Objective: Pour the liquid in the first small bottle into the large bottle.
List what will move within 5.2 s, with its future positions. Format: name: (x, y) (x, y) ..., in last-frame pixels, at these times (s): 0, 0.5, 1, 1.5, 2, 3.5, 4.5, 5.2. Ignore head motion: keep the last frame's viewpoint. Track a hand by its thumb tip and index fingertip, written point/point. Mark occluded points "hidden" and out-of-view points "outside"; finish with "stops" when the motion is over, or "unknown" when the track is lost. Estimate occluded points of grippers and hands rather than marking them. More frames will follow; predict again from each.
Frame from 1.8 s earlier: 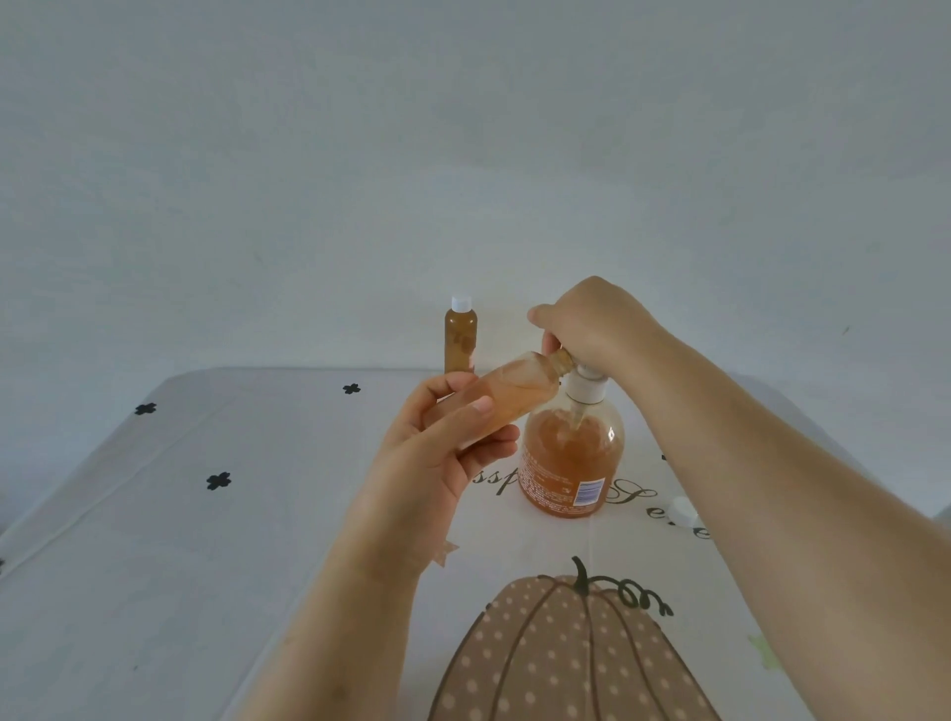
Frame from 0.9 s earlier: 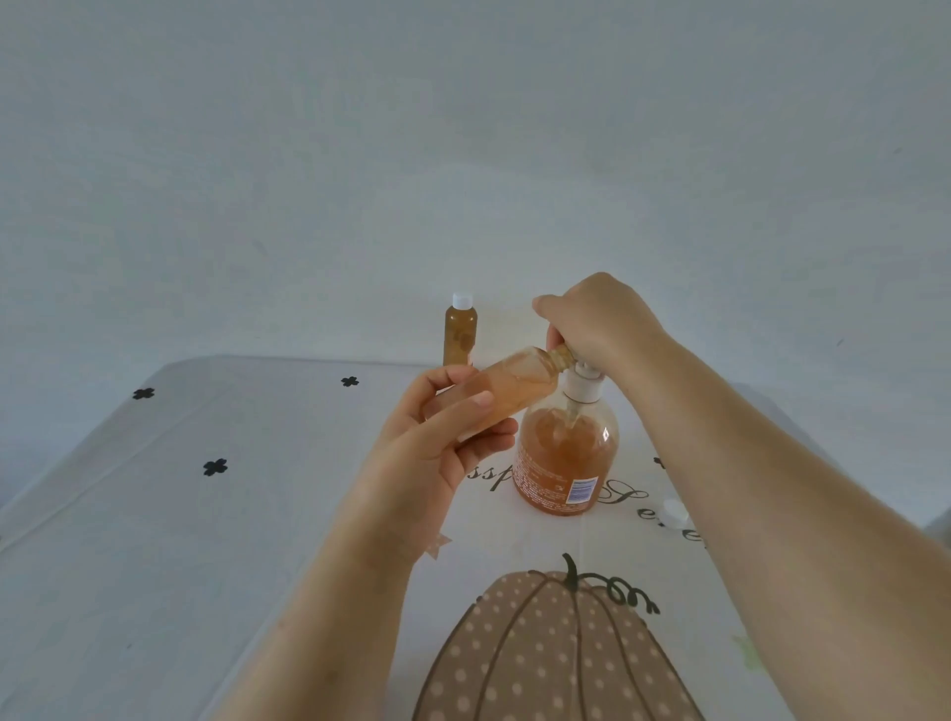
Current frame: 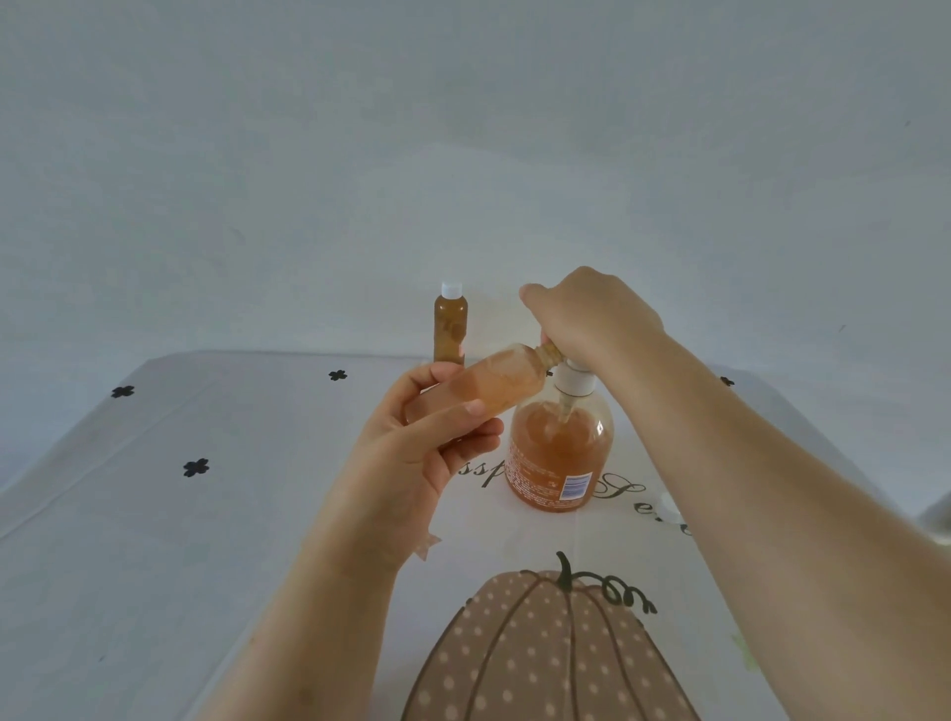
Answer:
left hand: (484, 417)/(470, 376) (492, 418)/(469, 377) (481, 401)/(470, 368) (480, 412)/(472, 375) (481, 418)/(469, 378) (495, 431)/(471, 378) (502, 420)/(472, 370) (508, 425)/(482, 376)

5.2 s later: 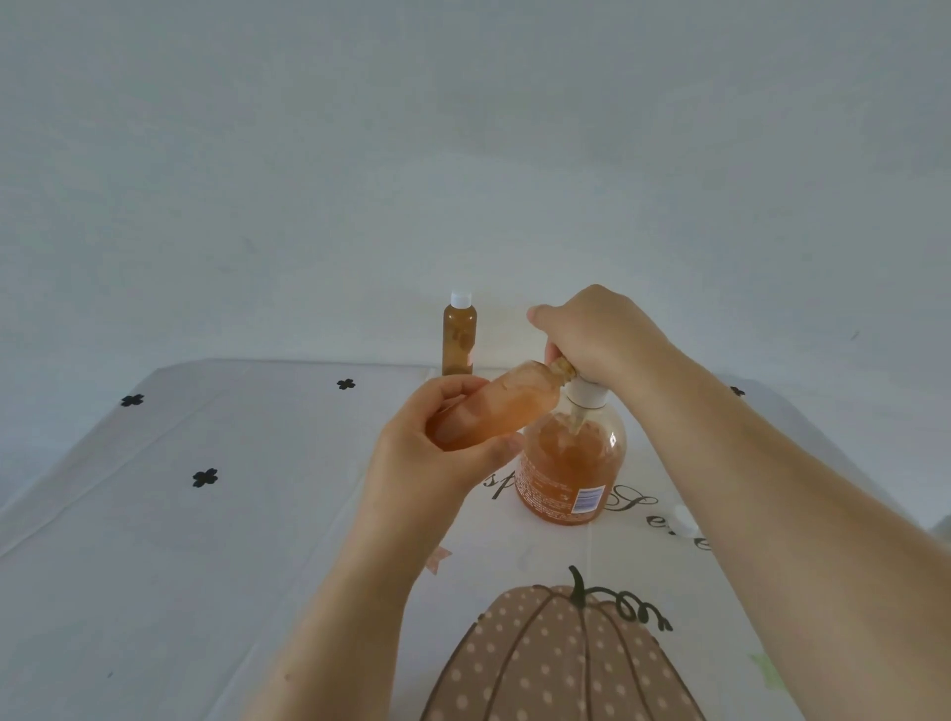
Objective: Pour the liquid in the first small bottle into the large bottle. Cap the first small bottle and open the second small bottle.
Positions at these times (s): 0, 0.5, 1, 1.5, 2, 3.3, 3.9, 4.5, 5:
small clear bottle of orange liquid: (499, 406) (500, 405) (508, 400) (506, 406) (509, 413) (520, 405) (581, 503) (575, 515) (551, 504)
small white bottle cap: (684, 520) (684, 520) (684, 520) (684, 520) (684, 520) (684, 520) (684, 520) (678, 469) (632, 478)
left hand: (522, 437)/(496, 387) (524, 436)/(498, 389) (535, 430)/(504, 394) (530, 437)/(504, 402) (532, 446)/(509, 410) (555, 445)/(537, 413) (616, 534)/(583, 494) (605, 549)/(574, 495) (569, 553)/(551, 491)
right hand: (544, 316)/(551, 349) (547, 319)/(554, 350) (552, 295)/(559, 339) (534, 301)/(548, 347) (536, 312)/(548, 352) (649, 278)/(637, 314) (687, 515)/(667, 471) (675, 466)/(669, 454) (629, 488)/(612, 468)

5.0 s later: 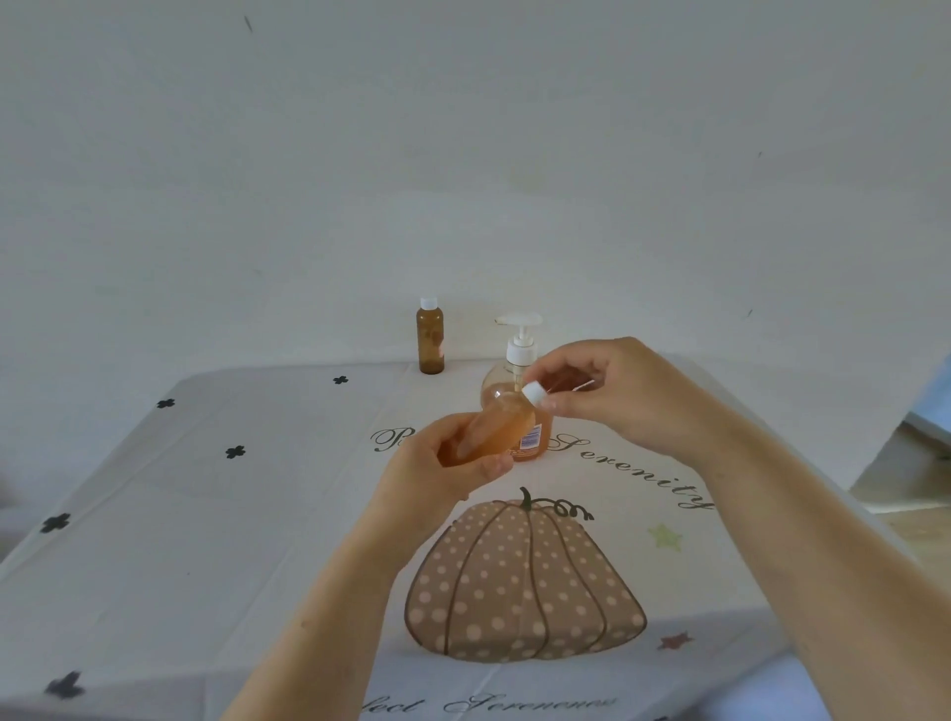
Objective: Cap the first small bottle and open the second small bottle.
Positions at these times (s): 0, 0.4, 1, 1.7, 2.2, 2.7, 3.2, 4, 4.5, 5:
small clear bottle of orange liquid: (493, 428) (490, 435) (494, 436) (478, 432) (381, 382) (348, 349) stops
small brown bottle: (429, 339) (429, 339) (429, 339) (429, 339) (429, 339) (429, 339) (430, 335) (403, 346) (452, 391) (460, 407)
small white bottle cap: (535, 392) (531, 402) (533, 403) (443, 362) (390, 338) (338, 313) stops
small white bottle cap: (428, 303) (428, 303) (428, 303) (428, 303) (428, 303) (428, 303) (430, 303) (428, 314) (495, 378) (510, 393)
left hand: (506, 458)/(494, 421) (504, 463)/(493, 424) (507, 465)/(498, 433) (495, 452)/(481, 422) (392, 391)/(381, 404) (350, 333)/(351, 363) (351, 324)/(347, 343) (414, 375)/(399, 335) (454, 422)/(448, 378) (462, 435)/(463, 396)
right hand: (537, 402)/(523, 388) (526, 383)/(511, 389) (523, 399)/(530, 414) (509, 378)/(519, 418) (389, 337)/(399, 351) (411, 333)/(408, 323) (422, 324)/(442, 312) (402, 337)/(416, 325) (481, 348)/(497, 397) (500, 372)/(507, 408)

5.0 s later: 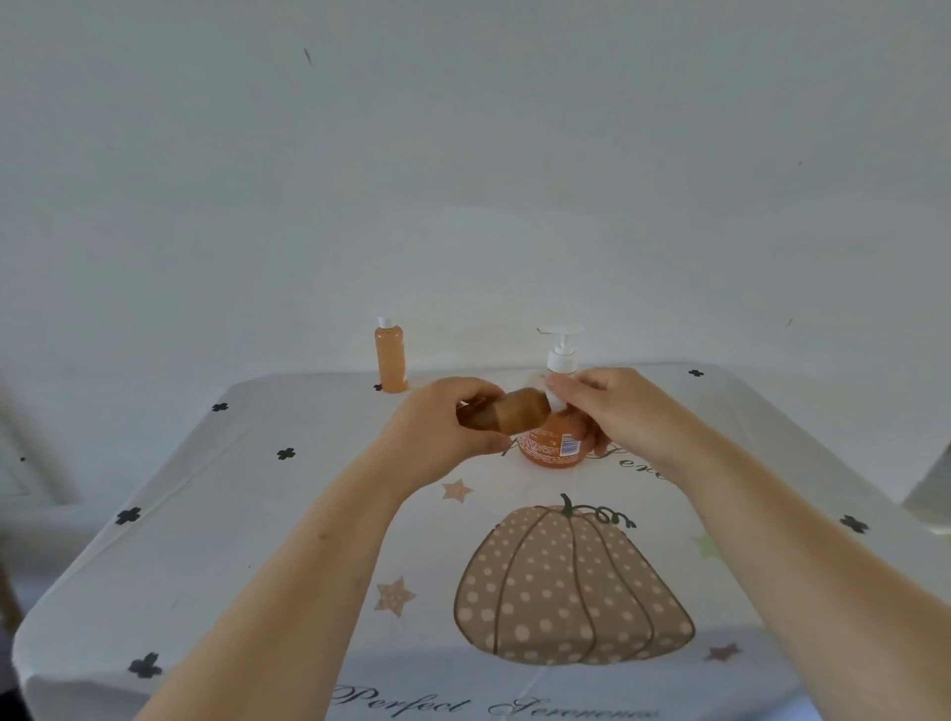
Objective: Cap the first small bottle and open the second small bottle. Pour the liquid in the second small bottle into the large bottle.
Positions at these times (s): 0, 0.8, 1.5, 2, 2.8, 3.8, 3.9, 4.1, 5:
small brown bottle: (505, 413) (514, 449) (492, 422) (506, 392) (508, 364) (497, 371) (494, 369) (494, 363) (488, 364)
small white bottle cap: (556, 400) (570, 416) (636, 451) stops
left hand: (508, 440)/(508, 403) (513, 430)/(524, 465) (501, 430)/(497, 407) (515, 401)/(505, 376) (524, 383)/(508, 349) (508, 393)/(492, 356) (508, 389)/(484, 357) (501, 384)/(478, 360) (485, 378)/(471, 350)
right hand: (545, 379)/(551, 414) (571, 425)/(556, 408) (640, 452)/(632, 440) (591, 311)/(578, 299) (563, 273)/(550, 286) (568, 343)/(563, 349) (561, 346)/(560, 354) (551, 329)/(540, 340) (542, 320)/(543, 332)

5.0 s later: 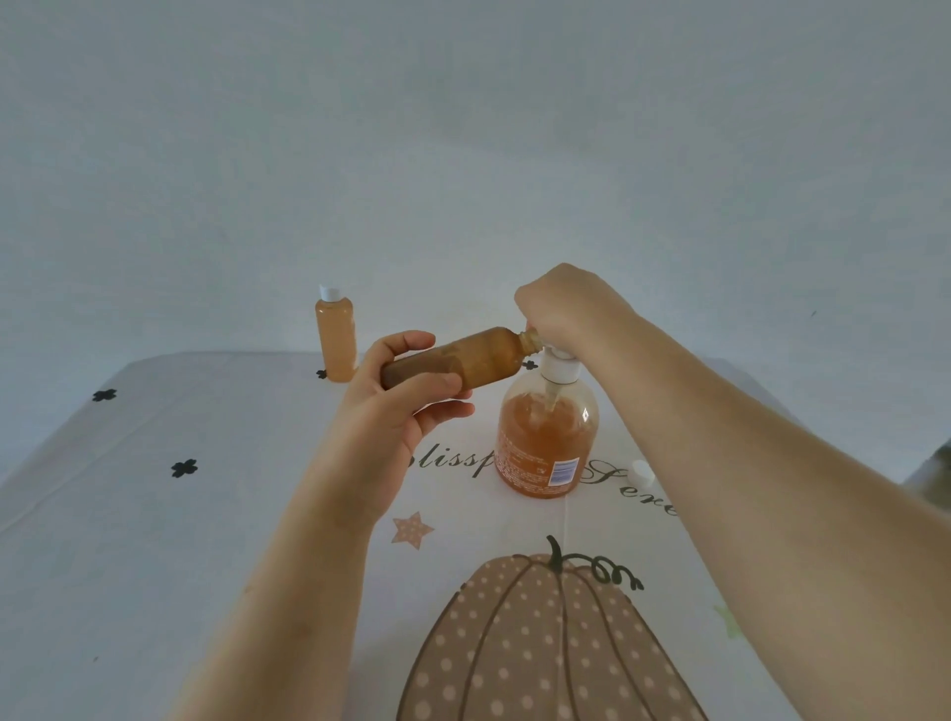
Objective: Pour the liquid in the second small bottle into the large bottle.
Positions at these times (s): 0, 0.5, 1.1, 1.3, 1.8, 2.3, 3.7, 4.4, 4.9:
left hand: (454, 387)/(437, 342) (449, 359)/(432, 334) (456, 366)/(440, 349) (461, 359)/(442, 343) (451, 359)/(442, 343) (450, 365)/(439, 349) (453, 370)/(441, 349) (442, 364)/(444, 346) (442, 365)/(440, 347)
right hand: (535, 303)/(535, 319) (534, 291)/(532, 325) (535, 304)/(536, 321) (535, 307)/(524, 324) (528, 289)/(527, 324) (526, 311)/(521, 328) (529, 307)/(522, 328) (522, 286)/(526, 308) (526, 303)/(523, 325)

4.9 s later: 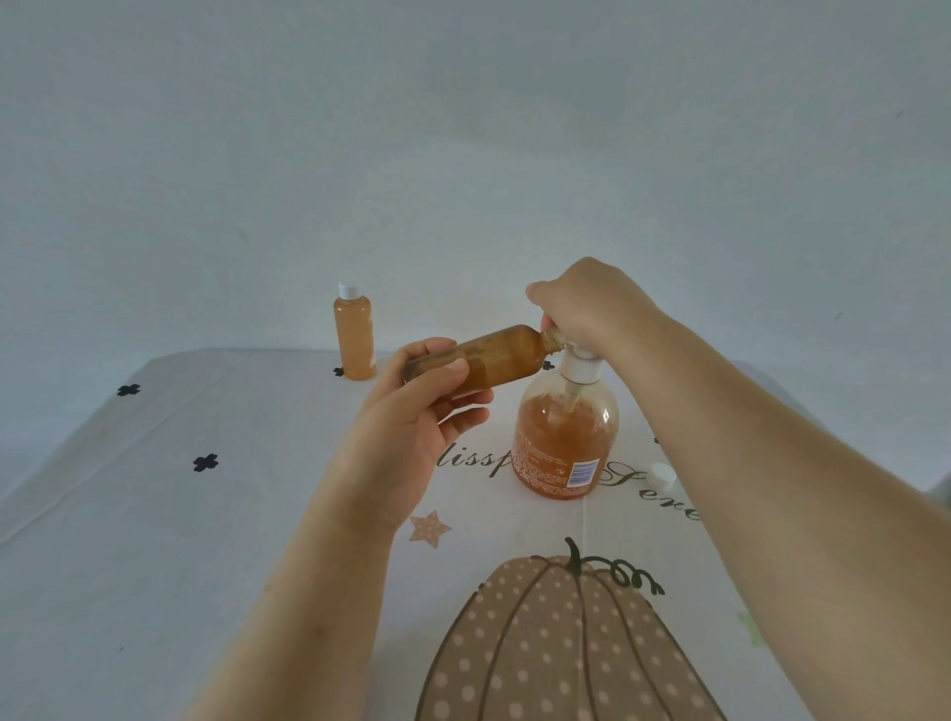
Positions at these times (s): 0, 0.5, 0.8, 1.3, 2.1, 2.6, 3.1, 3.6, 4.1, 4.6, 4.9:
right hand: (545, 303)/(541, 325) (551, 272)/(549, 316) (551, 280)/(548, 318) (551, 292)/(545, 326) (544, 283)/(546, 322) (545, 287)/(547, 326) (548, 275)/(549, 317) (545, 306)/(541, 330) (549, 297)/(544, 316) (547, 293)/(545, 323) (543, 310)/(539, 326)

